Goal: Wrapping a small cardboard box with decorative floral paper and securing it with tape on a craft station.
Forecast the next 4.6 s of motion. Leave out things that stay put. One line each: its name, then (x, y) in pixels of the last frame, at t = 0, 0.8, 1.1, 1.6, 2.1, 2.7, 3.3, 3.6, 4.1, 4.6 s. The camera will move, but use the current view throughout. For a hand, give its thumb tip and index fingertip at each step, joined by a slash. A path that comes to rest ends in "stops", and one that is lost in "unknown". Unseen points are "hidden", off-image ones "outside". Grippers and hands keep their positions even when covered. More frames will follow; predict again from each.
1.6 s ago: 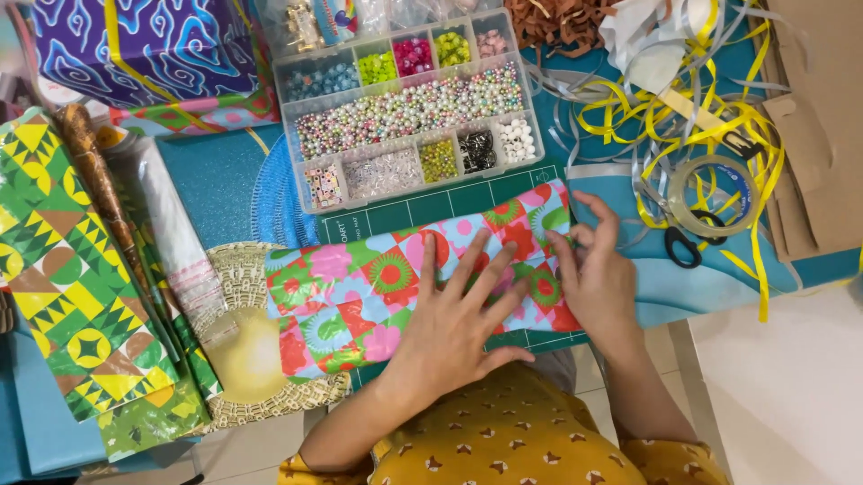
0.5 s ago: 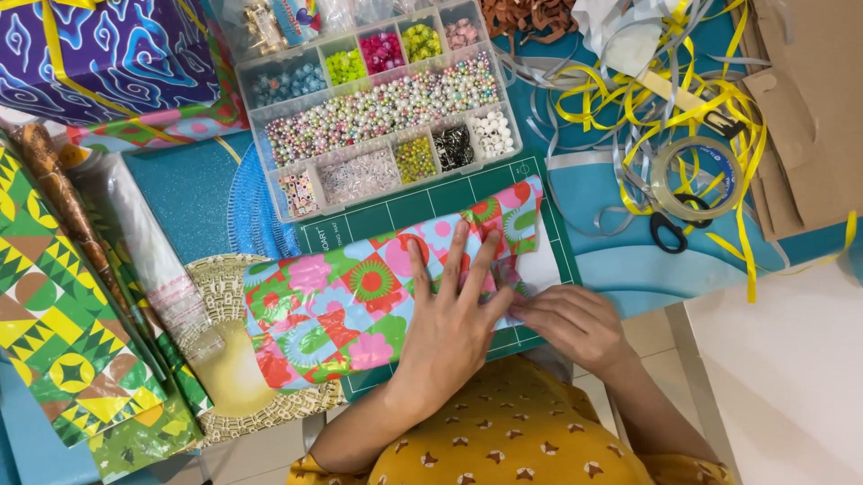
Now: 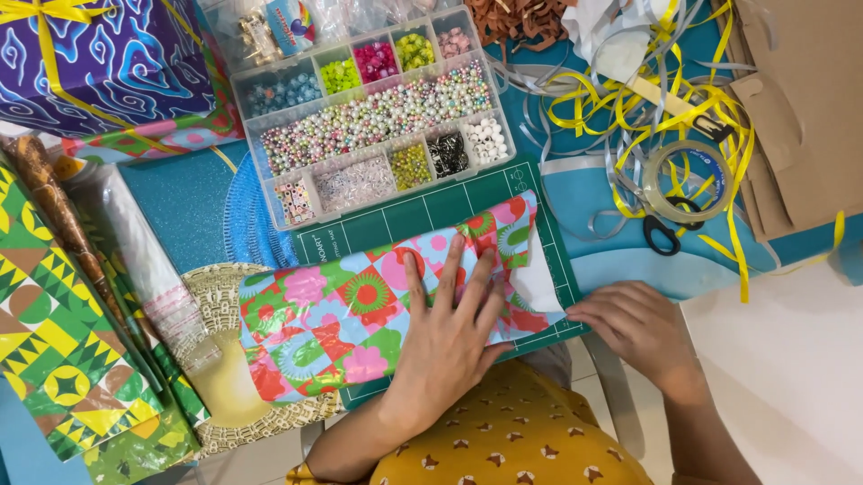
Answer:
box wrapped in floral paper: (378, 304) (377, 308) (378, 304) (371, 305) (371, 303) (372, 301) (373, 304) (372, 305) (365, 293) (364, 294)
left hand: (510, 343)/(496, 281) (533, 339)/(490, 274) (533, 339)/(494, 276) (519, 348)/(489, 289) (523, 336)/(485, 307) (516, 325)/(500, 308) (507, 333)/(488, 246) (505, 318)/(480, 245) (484, 325)/(473, 252) (479, 314)/(470, 249)
right hand: (575, 321)/(570, 309) (496, 223)/(490, 215) (513, 213)/(512, 205) (509, 293)/(494, 262) (517, 322)/(496, 298) (523, 276)/(517, 279) (507, 266)/(503, 265) (497, 281)/(501, 263) (489, 278)/(489, 274) (483, 277)/(496, 262)

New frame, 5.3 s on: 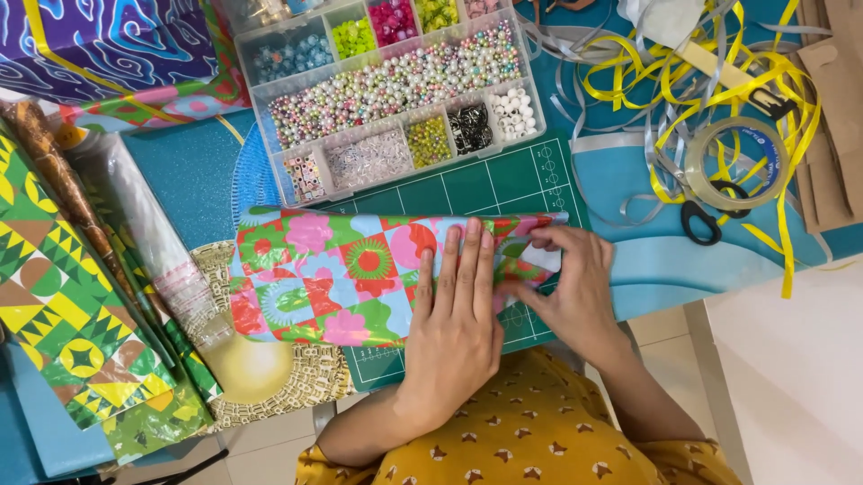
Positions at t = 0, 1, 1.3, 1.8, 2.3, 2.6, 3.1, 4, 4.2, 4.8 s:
box wrapped in floral paper: (372, 278) (377, 281) (375, 281) (372, 280) (373, 282) (372, 281) (370, 279) (368, 280) (370, 280) (346, 284)
left hand: (496, 311)/(490, 235) (504, 304)/(501, 242) (503, 296)/(498, 235) (493, 296)/(489, 233) (495, 297)/(490, 236) (488, 315)/(491, 248) (498, 307)/(503, 278) (493, 305)/(495, 269) (499, 303)/(497, 276) (459, 363)/(458, 336)
right hand: (497, 294)/(535, 238) (522, 238)/(526, 230) (517, 257)/(520, 259) (528, 260)/(540, 261) (500, 290)/(498, 289) (501, 283)/(506, 278) (499, 303)/(502, 296) (499, 304)/(492, 267) (530, 292)/(516, 278) (519, 345)/(494, 332)

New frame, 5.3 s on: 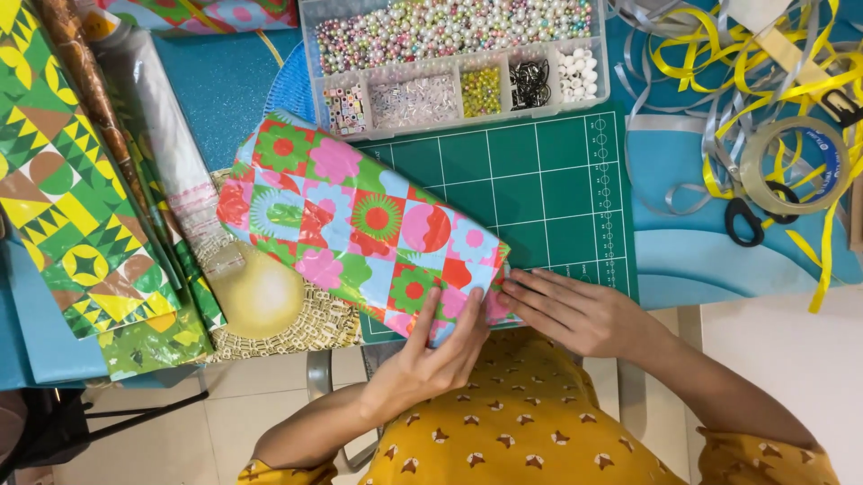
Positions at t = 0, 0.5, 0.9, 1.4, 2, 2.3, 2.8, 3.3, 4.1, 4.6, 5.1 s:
roll of clear tape: (794, 166) (794, 166) (794, 166) (794, 166) (794, 166) (794, 166) (794, 166) (794, 166) (793, 162) (534, 306) (524, 312)
left hand: (477, 330)/(479, 302) (496, 332)/(484, 294) (470, 335)/(478, 299) (466, 349)/(481, 306) (468, 327)/(474, 324) (470, 311)/(475, 290) (473, 308)/(463, 305) (474, 306)/(473, 303) (512, 327)/(475, 270) (554, 362)/(512, 242) (532, 320)/(531, 269)
right hand: (525, 322)/(506, 300) (540, 341)/(523, 323) (517, 340)/(504, 321) (535, 351)/(539, 341) (510, 373)/(520, 368) (508, 359)/(510, 356) (483, 311)/(485, 298) (467, 283)/(474, 240) (744, 180)/(789, 173) (557, 347)/(595, 330) (545, 336)/(541, 303)

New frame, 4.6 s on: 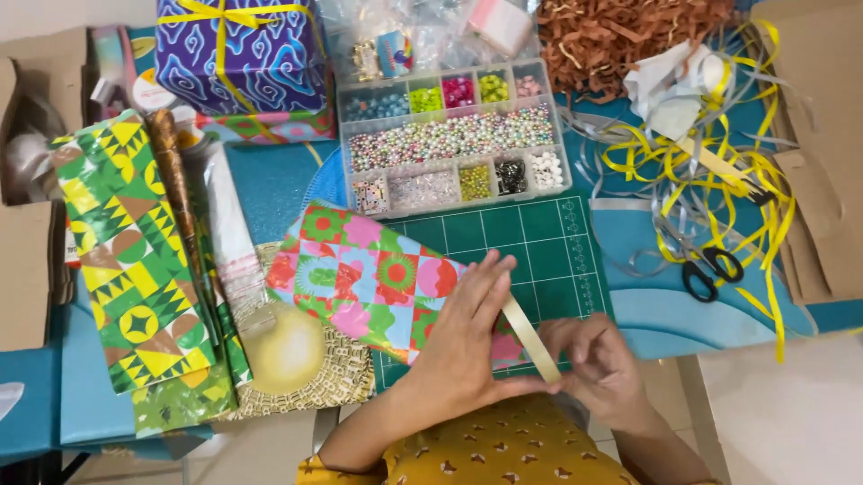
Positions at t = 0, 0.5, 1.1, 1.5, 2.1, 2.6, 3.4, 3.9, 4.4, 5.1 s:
roll of clear tape: (529, 339) (520, 341) (524, 336) (525, 336) (524, 336) (522, 367) (535, 327) (529, 330) (518, 339) (518, 349)
left hand: (548, 385)/(505, 278) (527, 349)/(522, 300) (515, 332)/(522, 302) (520, 340)/(519, 300) (516, 345)/(524, 303) (533, 427)/(526, 316) (515, 345)/(537, 362) (518, 346)/(539, 370) (511, 363)/(507, 383) (503, 370)/(508, 393)
right hand: (551, 375)/(580, 358) (538, 358)/(532, 328) (538, 370)/(564, 357) (526, 364)/(547, 360) (535, 356)/(552, 367) (550, 342)/(553, 300) (572, 291)/(551, 287) (563, 301)/(544, 295) (550, 321)/(530, 310) (543, 333)/(530, 321)

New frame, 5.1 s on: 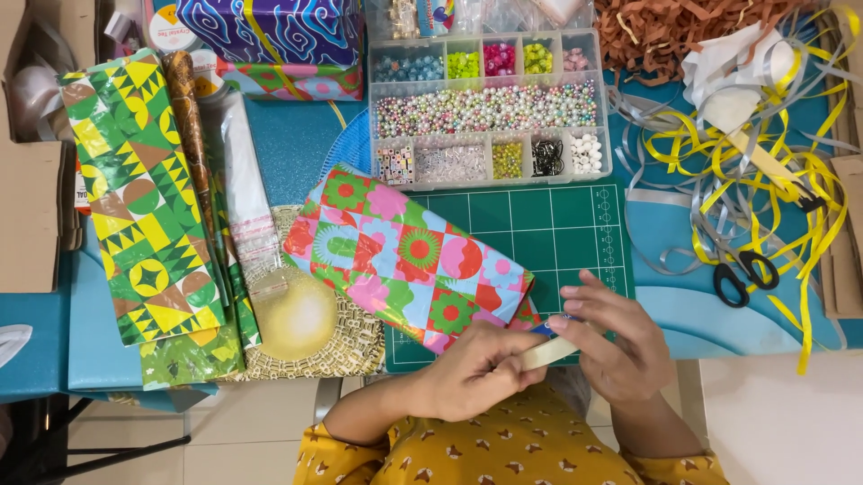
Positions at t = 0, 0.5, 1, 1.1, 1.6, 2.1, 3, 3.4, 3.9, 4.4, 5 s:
roll of clear tape: (547, 349) (544, 353) (543, 356) (545, 356) (545, 357) (576, 388) (545, 344) (541, 349) (536, 389) (534, 385) (505, 409)
left hand: (522, 365)/(525, 389) (516, 370)/(517, 394) (513, 375)/(517, 396) (517, 376)/(519, 395) (517, 372)/(517, 398) (559, 462)/(582, 316) (557, 393)/(556, 291) (559, 404)/(550, 296) (571, 438)/(550, 337) (558, 431)/(554, 337) (549, 435)/(576, 330)
right hand: (568, 332)/(556, 317) (570, 336)/(554, 322) (570, 335)/(553, 323) (570, 336)/(554, 323) (564, 338)/(553, 326) (570, 320)/(582, 301) (588, 344)/(573, 326) (578, 343)/(571, 323) (614, 364)/(589, 361) (570, 347)/(571, 336) (570, 329)/(589, 304)

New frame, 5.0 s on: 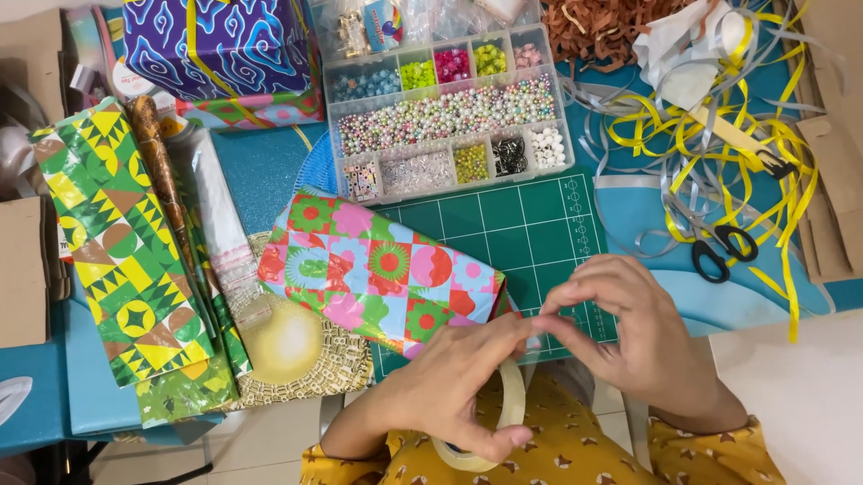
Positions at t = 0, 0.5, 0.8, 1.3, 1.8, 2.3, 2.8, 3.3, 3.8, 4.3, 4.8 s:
roll of clear tape: (483, 412) (491, 400) (481, 384) (479, 385) (471, 404) (471, 403) (487, 385) (584, 320) (723, 208) (715, 201) (715, 201)
black-handled scissors: (715, 245) (704, 241) (714, 255) (698, 342) (589, 366) (590, 363) (692, 218) (681, 210) stops
small piece of clear tape: hidden hidden hidden hidden hidden (528, 332) (488, 292) (512, 327) (556, 325) (556, 324) (531, 324)
left hand: (527, 435)/(547, 326) (516, 441)/(536, 334) (503, 415)/(527, 311) (508, 411)/(533, 303) (510, 424)/(539, 315) (510, 423)/(538, 311) (521, 430)/(488, 276) (551, 432)/(527, 295) (553, 356)/(562, 313) (543, 344)/(557, 315) (498, 335)/(488, 286)
right hand: (543, 325)/(558, 298) (676, 252)/(692, 227) (709, 279)/(732, 235) (701, 364)/(676, 303) (599, 418)/(565, 359) (598, 368)/(568, 353) (677, 235)/(705, 202) (621, 349)/(604, 333) (659, 258)/(683, 207) (559, 339)/(551, 329) (521, 380)/(542, 327)

